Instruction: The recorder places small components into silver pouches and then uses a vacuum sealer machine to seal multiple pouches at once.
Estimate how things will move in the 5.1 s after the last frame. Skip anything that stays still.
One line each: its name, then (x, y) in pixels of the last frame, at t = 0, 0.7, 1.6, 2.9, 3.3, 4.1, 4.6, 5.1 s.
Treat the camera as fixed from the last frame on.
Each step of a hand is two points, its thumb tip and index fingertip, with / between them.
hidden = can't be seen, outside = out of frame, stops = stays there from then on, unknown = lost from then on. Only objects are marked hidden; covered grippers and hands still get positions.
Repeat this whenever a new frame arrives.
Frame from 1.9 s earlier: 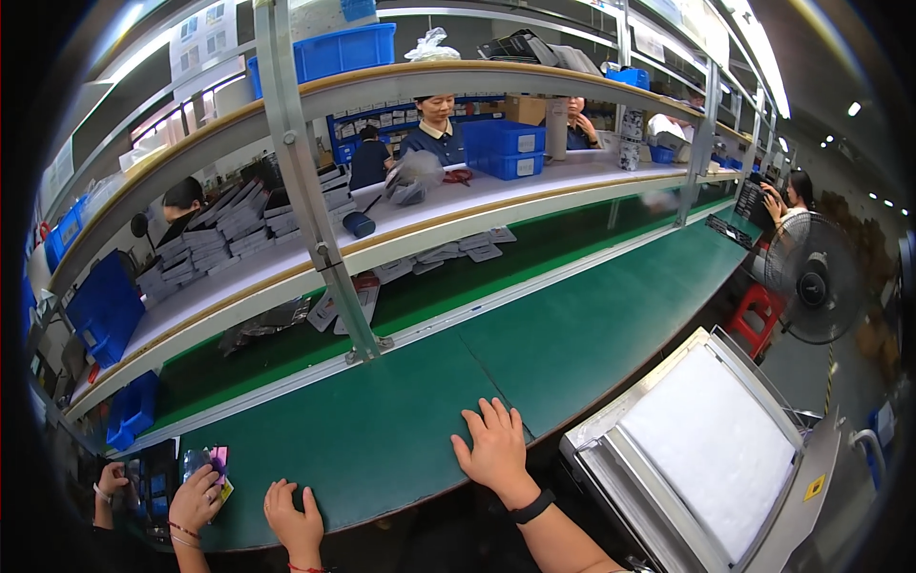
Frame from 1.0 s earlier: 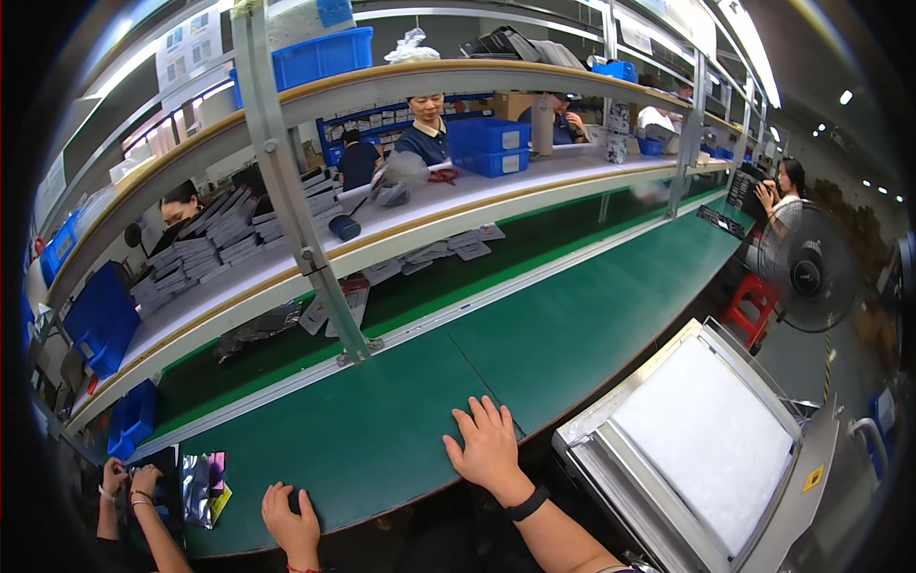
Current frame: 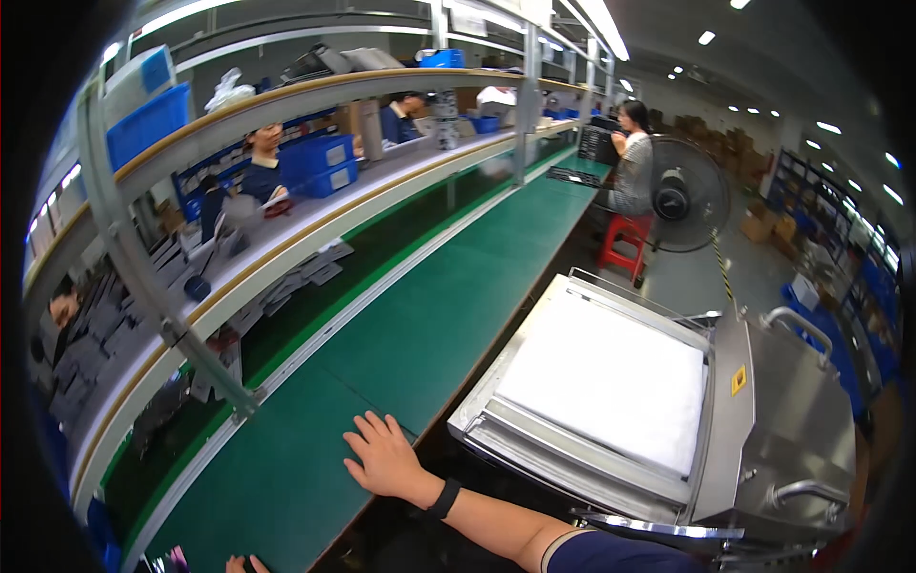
right hand: (347, 464)/(348, 437) (363, 458)/(358, 432) (366, 452)/(360, 428) (365, 454)/(362, 427) (367, 454)/(363, 429) (361, 461)/(359, 433) stops

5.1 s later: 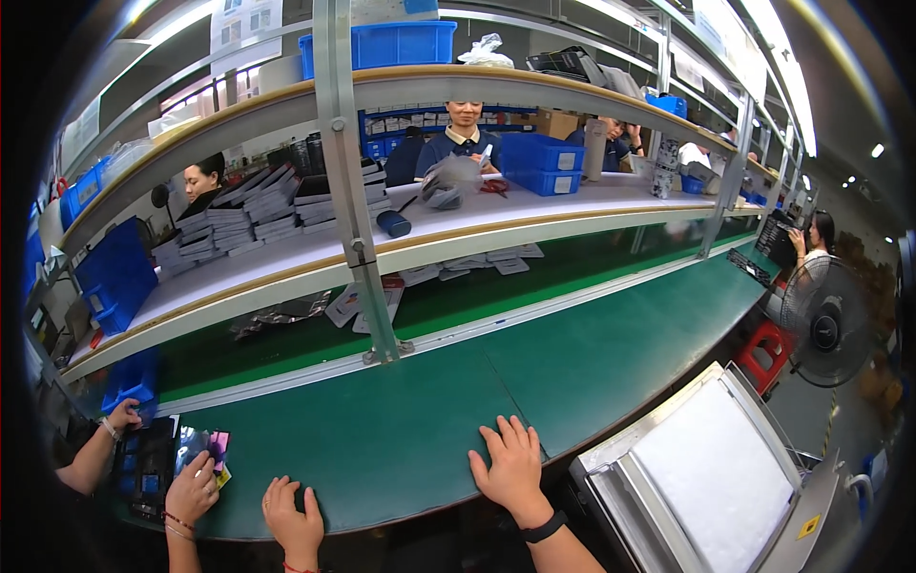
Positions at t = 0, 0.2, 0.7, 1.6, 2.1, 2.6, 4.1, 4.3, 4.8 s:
stack of silver pouches: (192, 450) (192, 450) (192, 450) (192, 450) (192, 450) (192, 463) (340, 430) (411, 432) (401, 437)
left hand: (303, 497)/(292, 491) (299, 502)/(288, 496) (310, 494)/(298, 490) (315, 494)/(302, 489) (188, 467)/(174, 461) (197, 476)/(179, 479) (323, 455)/(306, 409) (385, 458)/(386, 419) (388, 454)/(365, 412)
right hand: (471, 455)/(483, 430) (464, 457)/(475, 431) (482, 450)/(489, 426) (489, 447)/(495, 421) (488, 441)/(495, 418) unknown

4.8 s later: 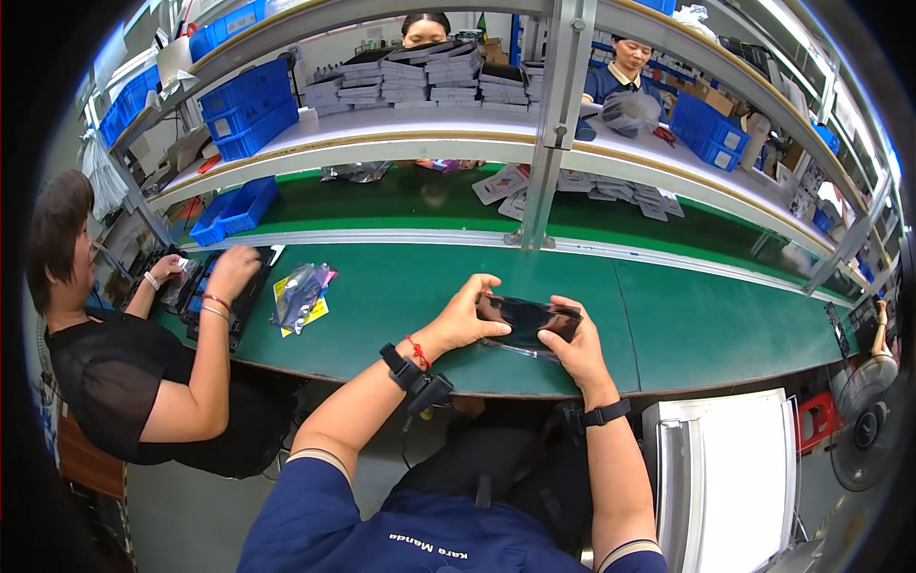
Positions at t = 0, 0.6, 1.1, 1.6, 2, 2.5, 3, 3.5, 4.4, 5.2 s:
stack of silver pouches: (527, 322) (533, 318) (530, 334) (547, 324) (574, 349) (666, 360) (721, 397) (736, 404) (730, 430) (725, 410)
left hand: (508, 333)/(502, 287) (510, 337)/(514, 305) (514, 343)/(517, 317) (514, 339)/(524, 286) (566, 372)/(581, 344) (654, 392)/(667, 379) (702, 430)/(708, 411) (728, 427)/(728, 425) (719, 448)/(721, 446) (717, 435)/(720, 435)
right hand: (541, 335)/(552, 304) (544, 339)/(556, 314) (542, 324)/(548, 322) (574, 309)/(576, 316) (578, 331)/(581, 333) (691, 367)/(696, 373) (703, 418)/(707, 423) (777, 444)/(770, 448) (774, 423)/(772, 433) (733, 443)/(739, 450)

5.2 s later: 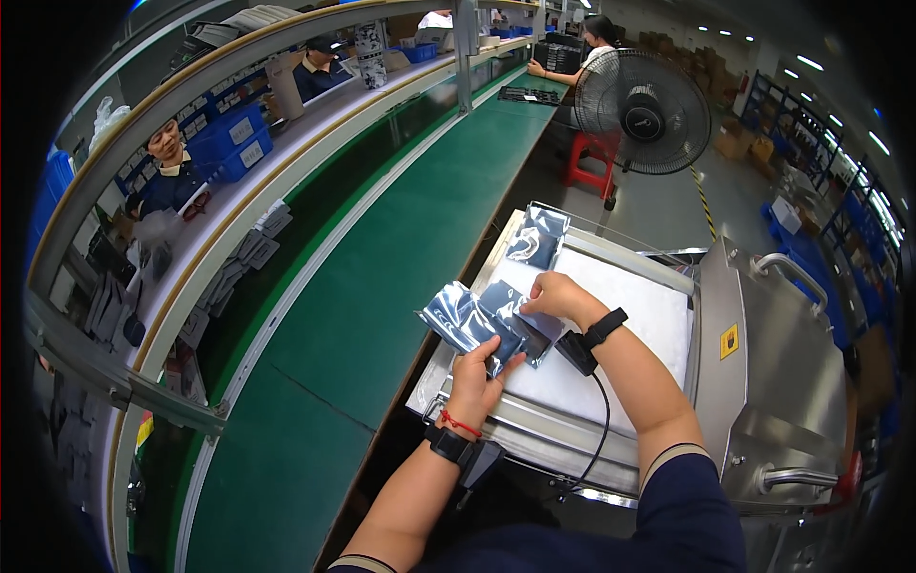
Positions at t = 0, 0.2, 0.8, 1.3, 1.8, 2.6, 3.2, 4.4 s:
stack of silver pouches: (469, 324) (469, 324) (470, 322) (480, 323) (490, 328) (483, 323) (494, 326) (483, 323)
silver pouch: (512, 314) (523, 306) (525, 315) (526, 324) (583, 250) (576, 255) stops
silver pouch: hidden hidden hidden hidden hidden (511, 327) (612, 262) (611, 267)
left hand: (494, 340)/(498, 333) (496, 338)/(498, 331) (491, 336)/(500, 330) (503, 345)/(507, 329) (506, 352)/(507, 333) stops
right hand: (523, 311)/(538, 303) (530, 303)/(541, 300) (501, 346)/(502, 332) (537, 332)/(528, 327) (575, 253)/(579, 251) (517, 323)/(518, 321) (611, 260)/(612, 260) (608, 273)/(608, 269)

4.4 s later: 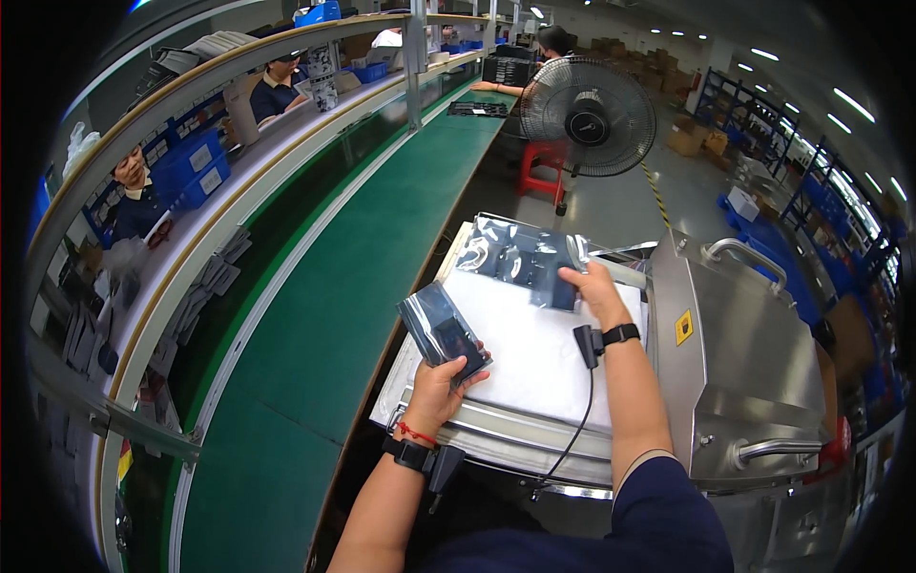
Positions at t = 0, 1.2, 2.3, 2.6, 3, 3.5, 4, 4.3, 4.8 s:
stack of silver pouches: (442, 331) (465, 297) (444, 323) (457, 324) (446, 327) (445, 327) (468, 342) stops
silver pouch: (561, 272) hidden (587, 273) stops
silver pouch: hidden hidden (486, 316) (620, 270) (625, 281) stops
left hand: (468, 359)/(471, 338) (490, 330)/(488, 311) (479, 351)/(468, 339) (475, 354)/(471, 341) (471, 356)/(469, 342) (471, 356)/(471, 344) (478, 366)/(473, 353) stops
right hand: (563, 274)/(564, 271) (482, 302)/(482, 297) (507, 324)/(497, 306) (613, 277)/(615, 270) (615, 288)/(635, 274) (576, 280)/(602, 254) (570, 253)/(572, 241) stops

